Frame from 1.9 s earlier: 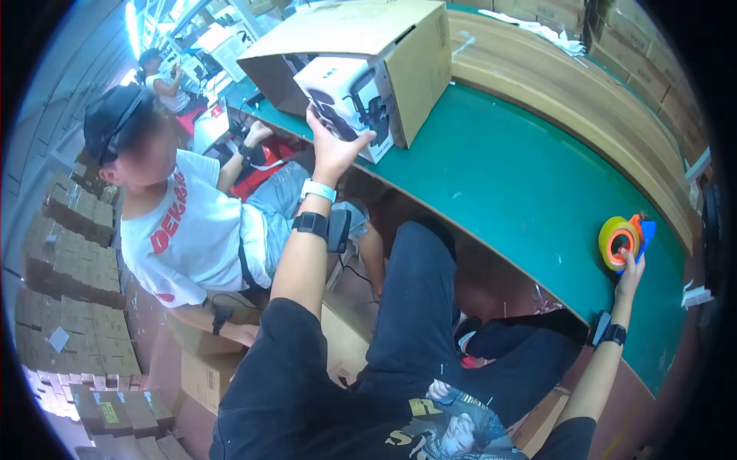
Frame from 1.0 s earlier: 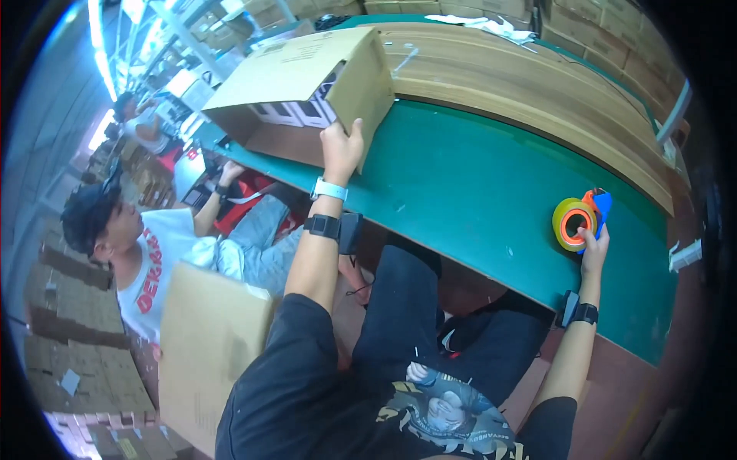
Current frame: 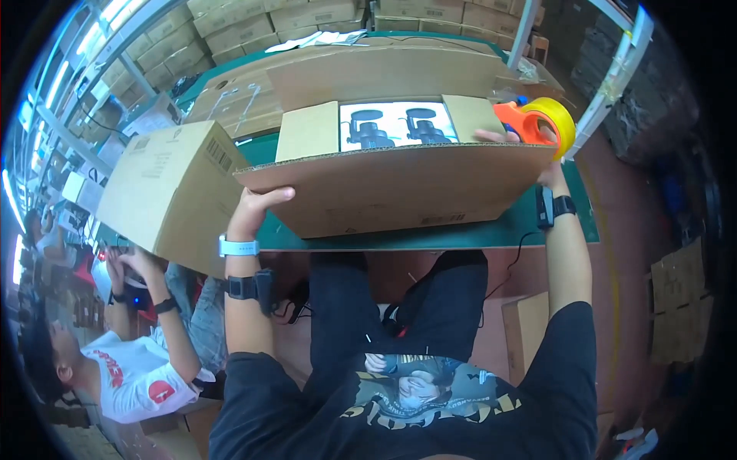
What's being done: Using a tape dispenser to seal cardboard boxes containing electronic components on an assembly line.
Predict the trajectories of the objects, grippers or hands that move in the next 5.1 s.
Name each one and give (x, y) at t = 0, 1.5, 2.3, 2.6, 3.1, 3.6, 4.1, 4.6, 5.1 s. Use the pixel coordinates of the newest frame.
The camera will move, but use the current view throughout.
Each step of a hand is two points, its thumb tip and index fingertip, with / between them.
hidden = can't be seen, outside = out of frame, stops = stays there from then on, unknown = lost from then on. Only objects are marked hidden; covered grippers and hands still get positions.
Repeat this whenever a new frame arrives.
blue and orange tape dispenser: (539, 125) (488, 44) (435, 78) (420, 103) (421, 101) (402, 115) (402, 124) (580, 141) (561, 164)
brown cardboard carton: (397, 155) (378, 149) (389, 158) (381, 167) (389, 166) (389, 175) (398, 184) (433, 166) (457, 159)
left hand: (277, 185)/(280, 171) (402, 163)/(375, 126) (406, 164)/(369, 125) (397, 166)/(366, 136) (352, 75)/(345, 111) (288, 169)/(303, 178) (315, 170)/(298, 142) (448, 161)/(427, 124) (550, 167)/(533, 144)
right hand: (539, 118)/(522, 135) (491, 40)/(474, 46) (453, 85)/(424, 56) (443, 117)/(414, 83) (441, 111)/(416, 77) (415, 122)/(388, 95) (385, 132)/(369, 97) (577, 150)/(563, 123) (564, 179)/(553, 150)

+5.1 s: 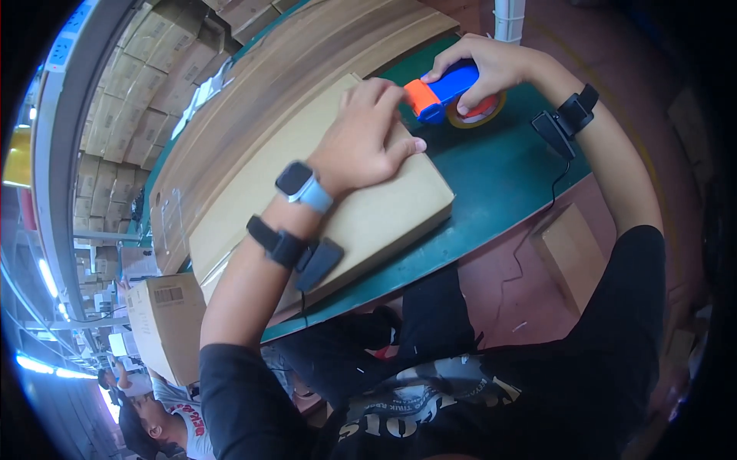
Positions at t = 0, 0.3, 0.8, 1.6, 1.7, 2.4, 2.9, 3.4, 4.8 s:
blue and orange tape dispenser: (454, 95) (436, 120) (475, 87) (398, 59) (407, 69) (505, 157) (501, 202) (520, 174) (545, 96)
brown cardboard carton: (322, 195) (320, 201) (312, 192) (320, 205) (321, 208) (308, 184) (313, 185) (314, 189) (390, 218)
left hand: (419, 140)/(389, 117) (411, 142)/(397, 131) (460, 142)/(435, 137) (404, 224)/(355, 149) (402, 222)/(354, 149) (419, 150)/(432, 109) (431, 150)/(440, 125) (435, 180)/(435, 161) (409, 164)/(361, 115)
right hand: (466, 113)/(435, 85) (463, 125)/(437, 109) (482, 87)/(478, 66) (395, 47)/(405, 53) (407, 55)/(412, 60) (498, 137)/(485, 119) (488, 197)/(486, 180) (543, 161)/(501, 145) (565, 111)/(529, 70)

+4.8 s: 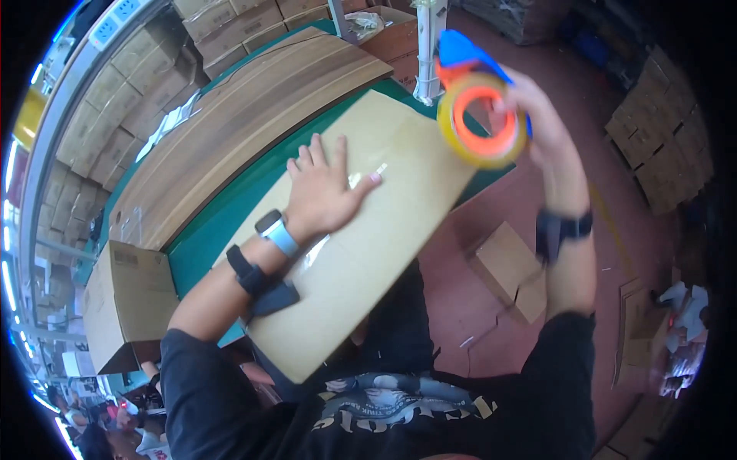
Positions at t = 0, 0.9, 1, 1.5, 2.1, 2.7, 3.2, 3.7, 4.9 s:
blue and orange tape dispenser: (480, 103) (494, 122) (529, 171) (523, 198) (525, 164) (524, 131) (363, 93) (409, 96) (525, 334)
brown cardboard carton: (351, 230) (368, 232) (364, 235) (355, 230) (349, 220) (353, 222) (342, 233) (353, 232) (456, 299)
left hand: (370, 175)/(330, 134) (377, 182)/(350, 140) (376, 180)/(349, 139) (371, 170)/(345, 133) (370, 164)/(343, 132) (307, 234)/(297, 190) (218, 266)/(232, 253) (258, 305)/(274, 288) (414, 253)/(413, 261)
right hand: (496, 110)/(468, 87) (497, 116)/(476, 109) (533, 161)/(509, 144) (519, 200)/(507, 183) (474, 197)/(480, 184) (526, 129)/(524, 129) (372, 86)/(367, 93) (425, 98)/(413, 102) (521, 338)/(522, 333)

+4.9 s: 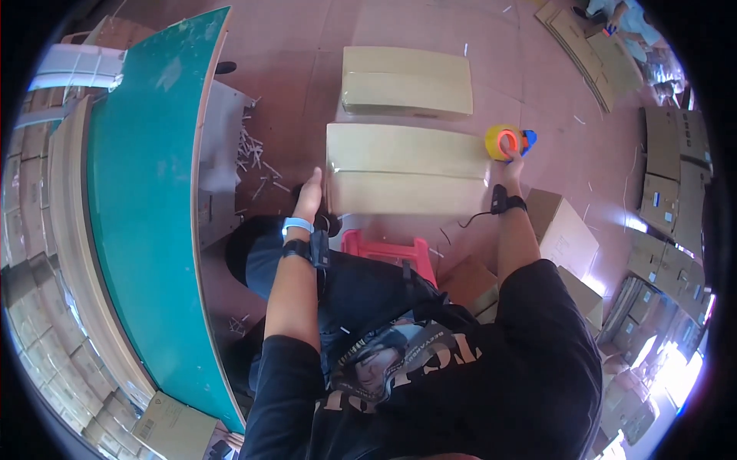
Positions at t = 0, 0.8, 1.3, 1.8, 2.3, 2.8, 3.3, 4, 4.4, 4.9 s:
blue and orange tape dispenser: (508, 143) (431, 171) (210, 265) (187, 305) (143, 248) (165, 224) (143, 187) (143, 192) (148, 206) (134, 191)
brown cardboard carton: (409, 169) (382, 141) hidden hidden hidden hidden hidden hidden hidden hidden
red plastic stool: (389, 253) (389, 253) (389, 253) (389, 253) (372, 253) (357, 253) hidden hidden hidden hidden
left hand: (324, 168)/(331, 173) (278, 322)/(271, 313) (241, 409)/(240, 414) (235, 390)/(225, 395) (350, 278)/(350, 274) (375, 250)/(379, 249) (235, 342)/(236, 338) (223, 368)/(218, 370) (189, 358)/(195, 359) (192, 362)/(197, 361)
right hand: (508, 151)/(503, 143) (439, 179)/(432, 178) (219, 265)/(191, 248) (184, 305)/(172, 296) (143, 250)/(141, 246) (167, 226)/(154, 209) (140, 184)/(142, 182) (139, 191)/(139, 183) (137, 198)/(141, 197) (127, 186)/(129, 183)

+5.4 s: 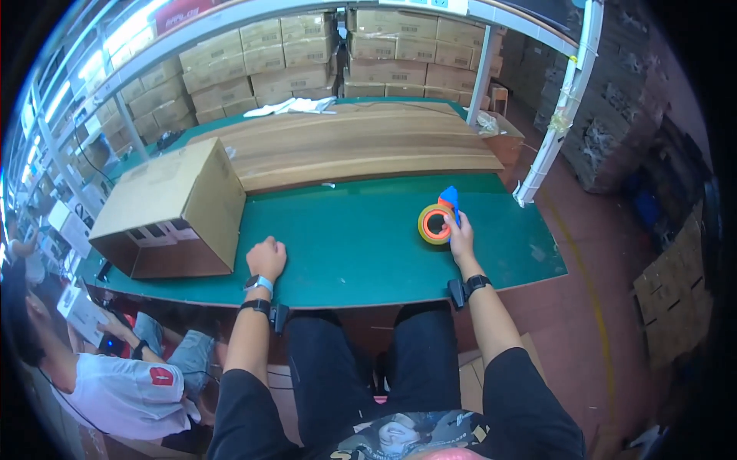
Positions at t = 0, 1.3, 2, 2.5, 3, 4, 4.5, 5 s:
blue and orange tape dispenser: (440, 219) (443, 217) (447, 213) (448, 213) (449, 215) (448, 219) (446, 219) (470, 217)
brown cardboard carton: (170, 213) (170, 213) (170, 213) (170, 213) (170, 213) (170, 213) (171, 209) (296, 222)
white printed product box: (83, 313) (83, 313) (83, 313) (83, 313) (181, 251) (184, 224) (190, 220) hidden
left hand: (279, 243)/(275, 249) (282, 242)/(279, 249) (283, 242)/(281, 250) (282, 241)/(280, 248) (210, 264)/(181, 273) (198, 213)/(199, 205) (232, 234)/(223, 236) (443, 183)/(433, 173)
right hand: (446, 216)/(449, 210) (448, 219)/(452, 210) (452, 216)/(454, 209) (452, 215)/(453, 208) (452, 215)/(454, 209) (454, 219)/(454, 213) (452, 216)/(452, 210) (472, 220)/(466, 211)

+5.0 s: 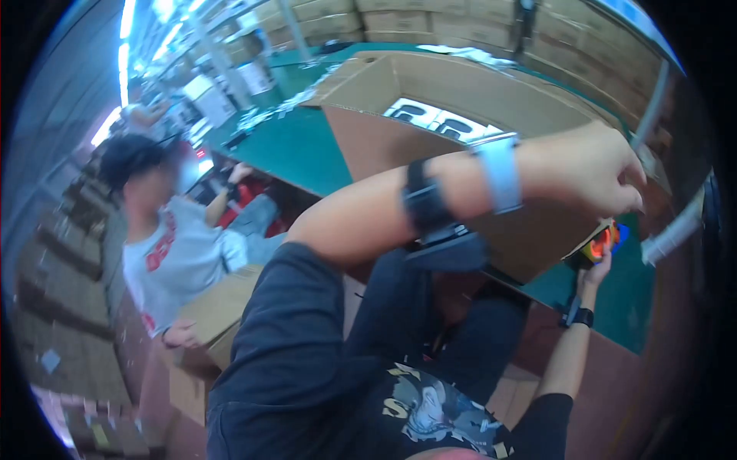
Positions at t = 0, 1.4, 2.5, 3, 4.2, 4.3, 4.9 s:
blue and orange tape dispenser: (602, 242) (584, 102) (542, 162) (547, 160) (566, 188) (614, 214) (624, 260)
brown cardboard carton: (472, 155) (512, 187) (504, 215) (504, 215) (508, 227) (505, 229) (523, 228)
left hand: (614, 188)/(607, 174) (437, 156)/(399, 117) (517, 110)/(527, 145) (517, 118)/(515, 144) (433, 181)/(431, 147) (437, 187)/(431, 150) (613, 270)/(614, 251)
right hand: (602, 245)/(601, 234) (598, 90)/(588, 92) (552, 174)/(547, 137) (555, 174)/(548, 134) (556, 197)/(549, 159) (607, 231)/(599, 188) (631, 276)/(628, 253)

